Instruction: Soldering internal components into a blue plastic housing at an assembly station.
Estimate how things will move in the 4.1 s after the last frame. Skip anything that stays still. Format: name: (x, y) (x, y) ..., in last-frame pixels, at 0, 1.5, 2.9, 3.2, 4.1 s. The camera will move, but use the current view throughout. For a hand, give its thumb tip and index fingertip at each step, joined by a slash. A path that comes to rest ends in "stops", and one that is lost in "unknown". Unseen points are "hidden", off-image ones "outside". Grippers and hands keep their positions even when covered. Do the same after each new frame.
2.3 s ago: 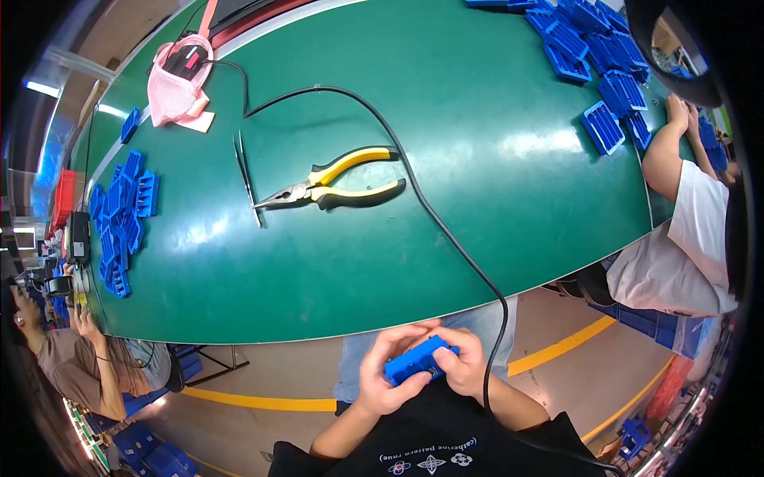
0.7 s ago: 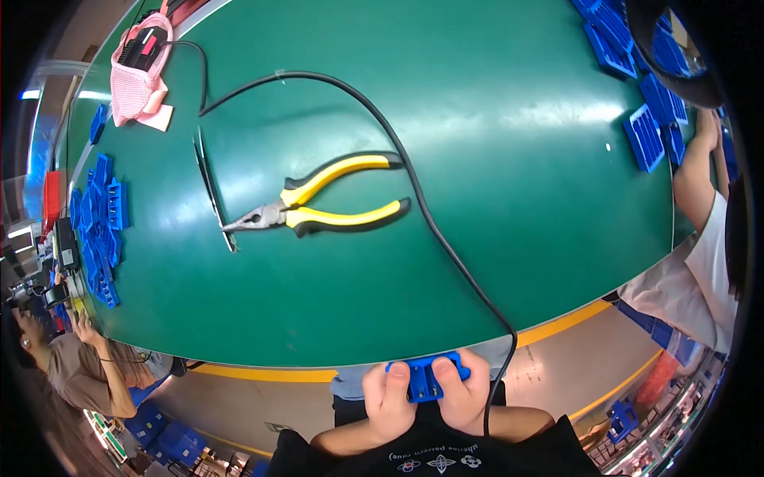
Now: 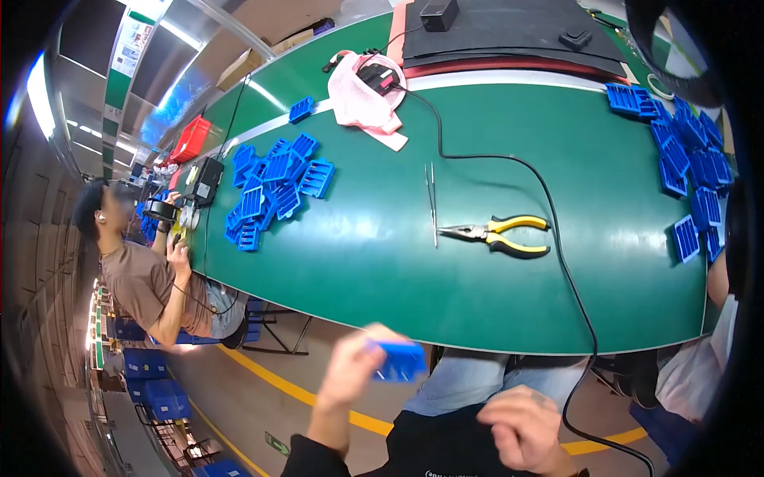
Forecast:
yellow and black needle-nose pliers: (492, 234) (497, 226) (589, 167) (570, 204) (546, 235)
blue plastic housing: (685, 238) (685, 238) (475, 154) (474, 152) (469, 168)
left hand: (395, 344)/(412, 341) (515, 260)/(542, 244) (487, 162)/(475, 143) (476, 169)/(466, 156) (480, 169)/(477, 137)
right hand: (496, 428)/(498, 423) (505, 248)/(513, 213) (572, 181)/(575, 177) (554, 225)/(541, 206) (544, 248)/(558, 233)

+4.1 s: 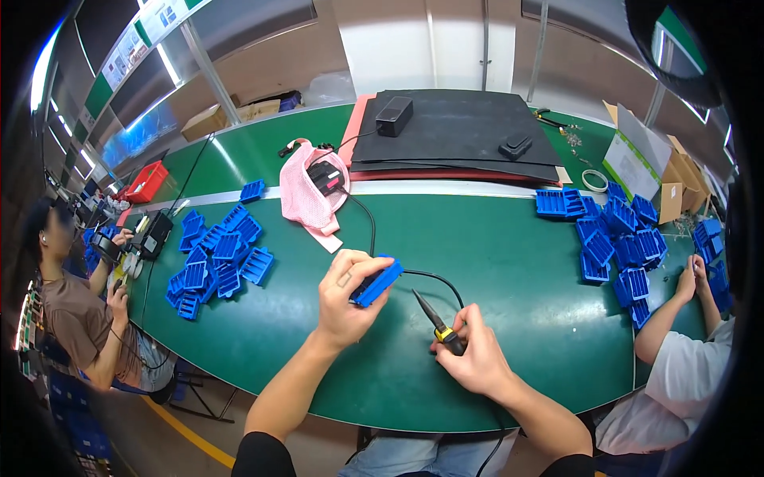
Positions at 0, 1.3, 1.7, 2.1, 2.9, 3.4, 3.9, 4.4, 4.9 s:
yellow and black needle-nose pliers: (445, 335) (429, 344) (428, 345) (429, 344) (432, 347) (440, 337) (440, 338) (439, 338) (437, 347)
blue plastic housing: (377, 284) (391, 290) (389, 290) (390, 290) (386, 291) (375, 287) (383, 289) stops
left hand: (387, 284)/(385, 259) (397, 296)/(393, 283) (393, 293)/(389, 283) (391, 293)/(392, 282) (396, 296)/(403, 270) (391, 288)/(394, 266) (395, 294)/(403, 273) stops
right hand: (444, 346)/(457, 333) (420, 360)/(416, 365) (419, 362)/(417, 367) (419, 361)/(421, 369) (422, 363)/(431, 375) (430, 352)/(426, 353) (428, 353)/(427, 356) (428, 354)/(434, 366) (427, 361)/(425, 362)

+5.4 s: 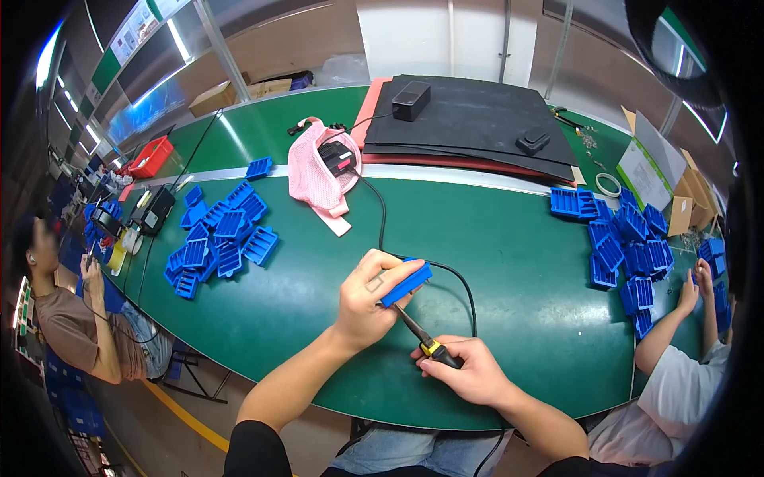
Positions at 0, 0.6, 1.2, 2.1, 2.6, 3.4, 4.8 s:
yellow and black needle-nose pliers: (431, 347) (430, 348) (430, 350) (517, 290) stops
blue plastic housing: (405, 284) (406, 283) (402, 282) (425, 305) (449, 328) (463, 327) (461, 322)
left hand: (415, 285)/(421, 262) (416, 285)/(421, 261) (413, 289)/(422, 260) (428, 313)/(437, 293) (451, 341)/(445, 316) (440, 329)/(452, 306) (442, 329)/(453, 306)
right hand: (423, 365)/(420, 362) (424, 365)/(423, 369) (420, 366)/(428, 373) (474, 319)/(489, 276) (455, 342)/(456, 320) (455, 335)/(458, 316) (454, 332)/(457, 315)

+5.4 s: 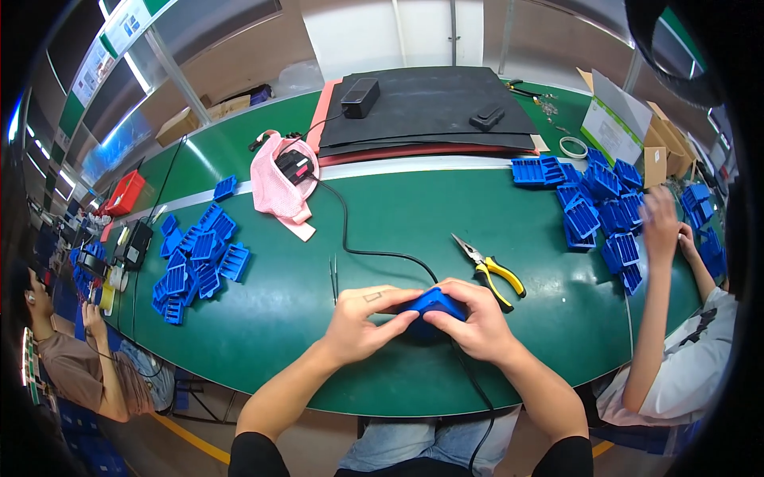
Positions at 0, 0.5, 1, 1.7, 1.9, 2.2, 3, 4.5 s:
blue plastic housing: (432, 310) (437, 308) (434, 306) (345, 358) (363, 455) (376, 452) (376, 425) (402, 438)
left hand: (416, 320)/(421, 292) (410, 319)/(420, 294) (411, 314)/(421, 289) (343, 387)/(318, 356) outside/(344, 460) (387, 474)/(375, 459) (366, 433)/(356, 418) (382, 435)/(406, 425)
right hand: (428, 319)/(433, 301) (435, 311)/(440, 298) (438, 300)/(434, 295) (602, 362)/(593, 364) (465, 462)/(465, 458) outside/(379, 443) (376, 437)/(379, 416) (404, 434)/(397, 428)

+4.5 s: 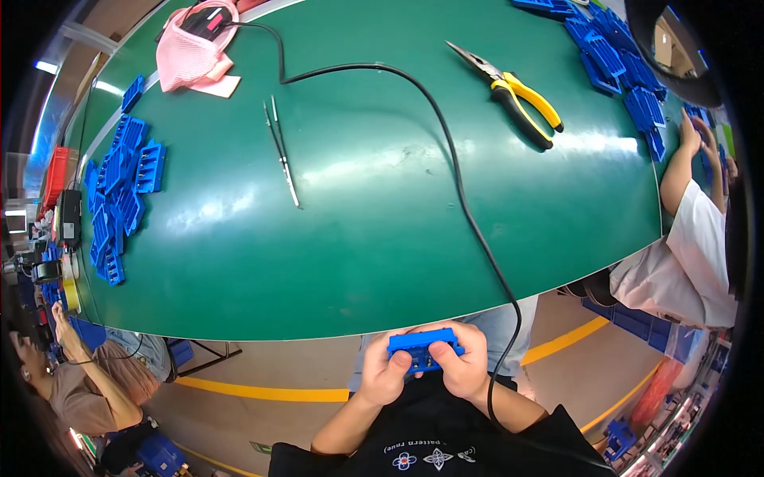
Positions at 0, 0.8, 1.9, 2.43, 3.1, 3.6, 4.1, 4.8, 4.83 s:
blue plastic housing: (424, 349) (429, 346) (425, 349) (428, 350) (430, 322) (436, 327) (437, 331) (445, 342) (445, 342)
left hand: (399, 355)/(422, 326) (406, 351)/(424, 329) (413, 357)/(409, 338) (422, 362)/(402, 329) (421, 330)/(413, 317) (431, 341)/(412, 296) (426, 331)/(416, 307) (424, 347)/(442, 325) (424, 344)/(443, 327)
right hand: (426, 343)/(413, 335) (435, 341)/(425, 335) (436, 347)/(434, 320) (439, 358)/(436, 338) (440, 343)/(436, 312) (440, 342)/(431, 305) (446, 345)/(430, 309) (454, 331)/(437, 331) (455, 331)/(438, 331)

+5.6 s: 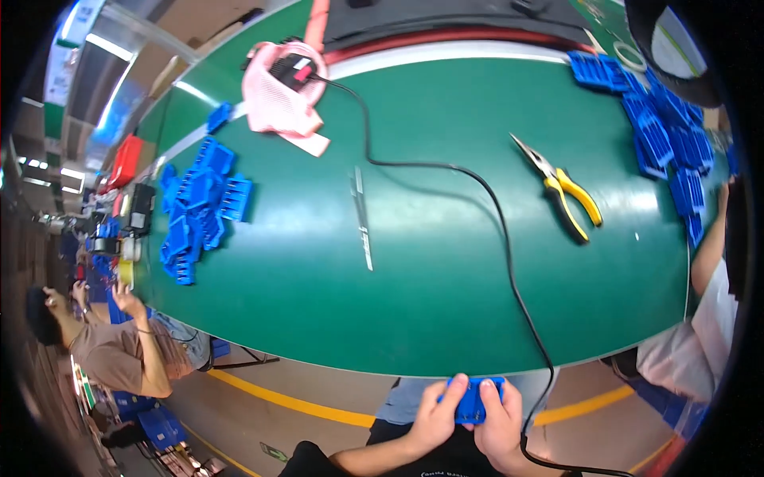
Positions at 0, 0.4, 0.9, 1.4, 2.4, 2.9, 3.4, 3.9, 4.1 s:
yellow and black needle-nose pliers: (557, 182) (557, 182) (557, 182) (557, 182) (539, 161) (524, 165) (556, 153) (576, 149) (519, 166)
blue plastic housing: (473, 399) (479, 392) (462, 387) (176, 199) hidden hidden hidden hidden hidden
blue plastic housing: (654, 143) (654, 143) (654, 143) (654, 143) (654, 143) (652, 137) (587, 165) (350, 189) (336, 186)
left hand: (460, 376)/(475, 399) (468, 371)/(483, 387) (455, 376)/(471, 375) (180, 194)/(167, 193) outside (645, 165)/(645, 116) (578, 187)/(589, 150) (379, 206)/(367, 148) (365, 196)/(358, 154)
right hand: (488, 381)/(475, 385) (489, 376)/(483, 374) (496, 371)/(482, 370) (616, 323)/(620, 319) (531, 187)/(548, 170) (522, 178)/(534, 172) (546, 172)/(557, 168) (564, 159)/(571, 176) (508, 182)/(501, 190)

